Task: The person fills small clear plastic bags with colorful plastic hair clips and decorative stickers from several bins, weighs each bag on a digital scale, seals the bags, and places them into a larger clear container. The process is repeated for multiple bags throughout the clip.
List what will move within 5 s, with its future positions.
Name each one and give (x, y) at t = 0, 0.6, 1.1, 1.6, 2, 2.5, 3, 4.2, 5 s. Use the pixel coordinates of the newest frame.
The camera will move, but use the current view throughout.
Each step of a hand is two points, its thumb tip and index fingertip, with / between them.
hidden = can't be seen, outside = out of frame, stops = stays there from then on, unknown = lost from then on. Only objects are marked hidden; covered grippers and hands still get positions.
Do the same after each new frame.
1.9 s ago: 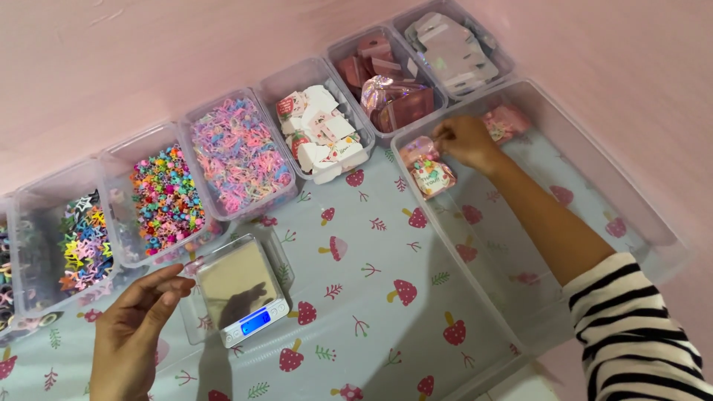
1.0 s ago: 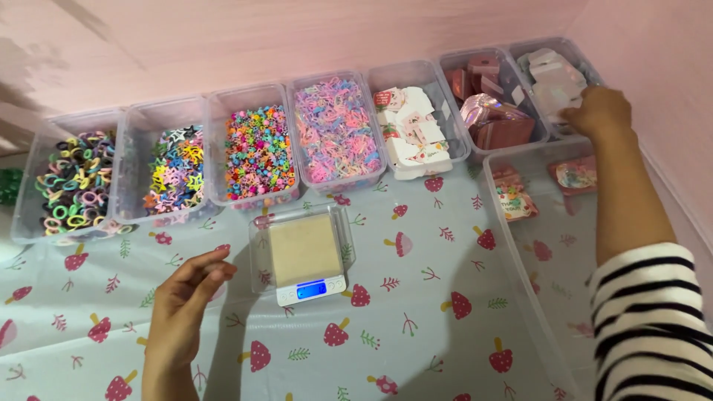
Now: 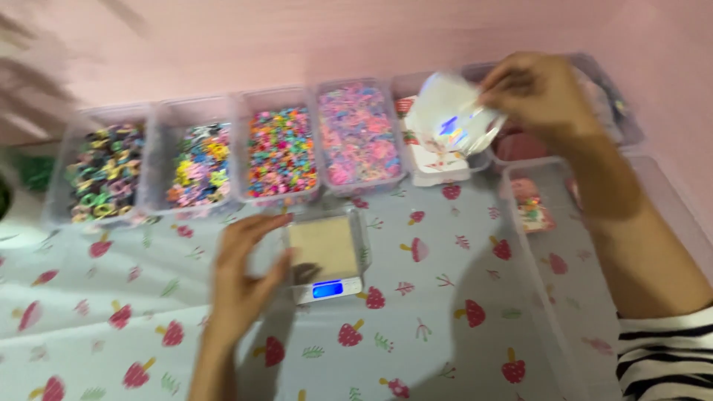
clear holographic zip pouch: (455, 115) (330, 212) (330, 214) (335, 245) (332, 266) (329, 261) (337, 221) (301, 212) (290, 215)
left hand: (291, 250)/(286, 219) (340, 242)/(295, 188) (341, 240)/(301, 196) (305, 240)/(314, 228) (309, 249)/(313, 249) (310, 240)/(307, 244) (346, 239)/(306, 189) (307, 226)/(284, 182) (297, 225)/(273, 177)
right hand: (477, 100)/(482, 90) (318, 216)/(305, 182) (322, 219)/(313, 191) (330, 227)/(324, 183) (332, 241)/(319, 209) (326, 252)/(323, 239) (329, 219)/(329, 217) (411, 141)/(404, 125) (426, 131)/(424, 126)

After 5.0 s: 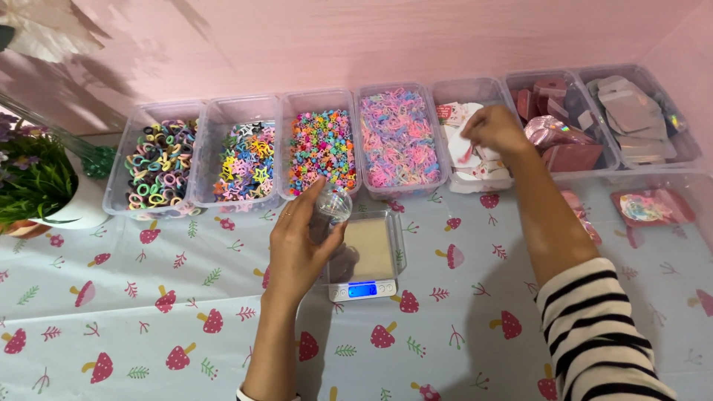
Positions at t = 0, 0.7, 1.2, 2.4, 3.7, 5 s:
clear holographic zip pouch: (330, 213) (332, 210) (340, 214) (335, 225) (257, 232) (209, 233)
pink sticker with white lettering: (469, 148) (472, 83) (350, 177) (327, 220) (255, 241) (206, 243)
left hand: (342, 223)/(323, 175) (342, 220)/(321, 179) (350, 224)/(329, 180) (349, 229)/(325, 189) (279, 240)/(242, 211) (226, 234)/(185, 220)
right hand: (465, 137)/(463, 133) (484, 93)/(491, 84) (350, 179)/(354, 162) (343, 213)/(337, 209) (258, 242)/(253, 230) (225, 175)/(225, 163)

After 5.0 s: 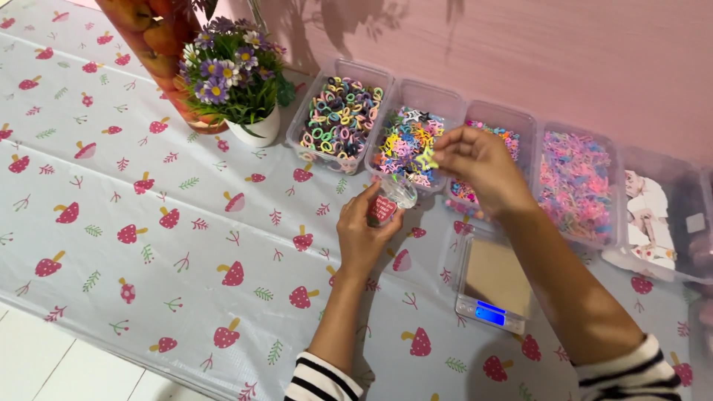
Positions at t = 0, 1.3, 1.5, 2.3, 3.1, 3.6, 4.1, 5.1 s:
clear holographic zip pouch: (390, 202) (476, 250) (476, 249) (422, 227) (377, 210) (381, 212) (411, 232) (436, 243)
pink sticker with white lettering: (383, 209) (464, 250) (464, 251) (414, 232) (371, 218) (375, 219) (405, 233) (426, 244)
yellow-green star hair clip: (427, 159) (474, 246) (479, 247) (413, 245) (370, 230) (374, 232) (406, 247) (423, 258)
orange star hair clip: hidden hidden hidden hidden hidden (422, 148) (427, 214) (432, 236)
purple star hair clip: hidden hidden hidden hidden hidden (428, 130) (434, 158) (447, 219)
left hand: (402, 210)/(378, 182) (491, 258)/(478, 223) (493, 258)/(477, 219) (436, 238)/(411, 201) (394, 219)/(361, 189) (397, 220)/(364, 190) (431, 238)/(402, 205) (448, 250)/(432, 218)
right hand: (434, 157)/(435, 146) (486, 241)/(483, 214) (496, 241)/(488, 211) (490, 190)/(482, 174) (406, 160)/(399, 157) (425, 138)/(427, 125) (425, 217)/(429, 208) (443, 233)/(448, 219)

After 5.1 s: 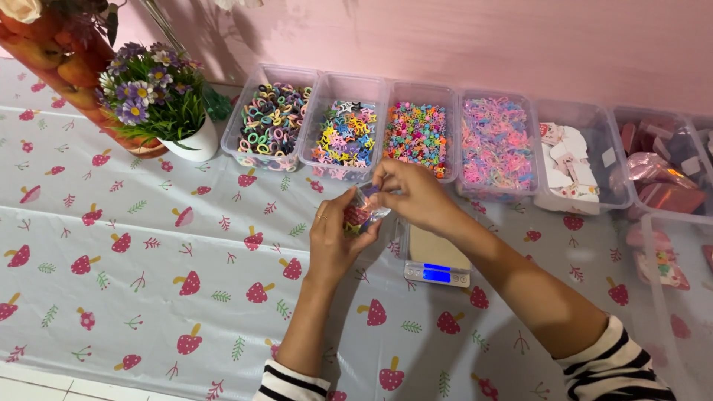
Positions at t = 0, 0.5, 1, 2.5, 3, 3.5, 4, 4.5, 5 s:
clear holographic zip pouch: (363, 212) (358, 211) (363, 207) (366, 216) (365, 216) (332, 203) (326, 201) (332, 202) (347, 210)
yellow-green star hair clip: (354, 228) (350, 225) (353, 227) (360, 233) (359, 234) (330, 224) (321, 224) (327, 223) hidden
purple star hair clip: (371, 189) (383, 185) (399, 179) (366, 214) (362, 222) (330, 213) (323, 211) (329, 210) hidden
light pink star hair clip: hidden hidden hidden hidden hidden hidden hidden (351, 166) (349, 207)
left hand: (378, 217)/(353, 189) (373, 216)/(346, 188) (378, 221)/(346, 185) (384, 223)/(356, 191) (382, 223)/(352, 191) (348, 208)/(314, 182) (344, 207)/(306, 183) (350, 210)/(312, 183) (364, 216)/(335, 188)
right hand: (370, 203)/(372, 189) (373, 191)/(381, 187) (399, 189)/(382, 169) (403, 218)/(379, 187) (395, 219)/(365, 170) (378, 135)/(368, 130) (358, 158)/(356, 154) (347, 169)/(344, 157) (354, 196)/(344, 180)

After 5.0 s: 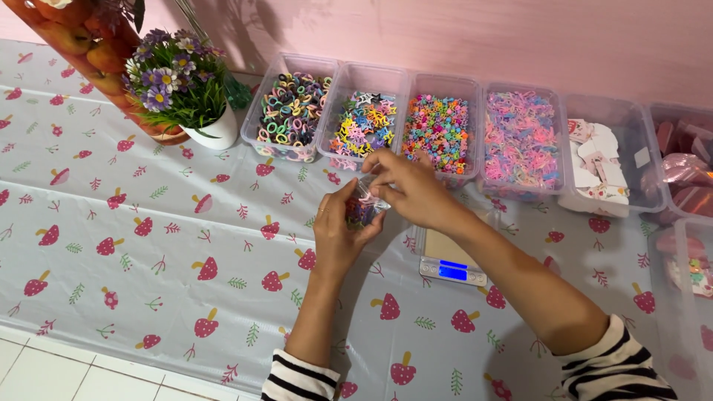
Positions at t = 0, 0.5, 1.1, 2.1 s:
clear holographic zip pouch: (364, 204) (364, 203) (389, 211) (450, 259)
yellow-green star hair clip: hidden hidden (399, 232) (449, 281)
light pink star hair clip: (367, 200) (366, 205) (386, 214) (448, 257)
left hand: (382, 210)/(354, 181) (384, 210)/(354, 182) (374, 204)/(381, 198) (442, 242)/(439, 251)
right hand: (373, 190)/(363, 173) (379, 203)/(363, 169) (398, 203)/(394, 159) (459, 236)/(457, 251)

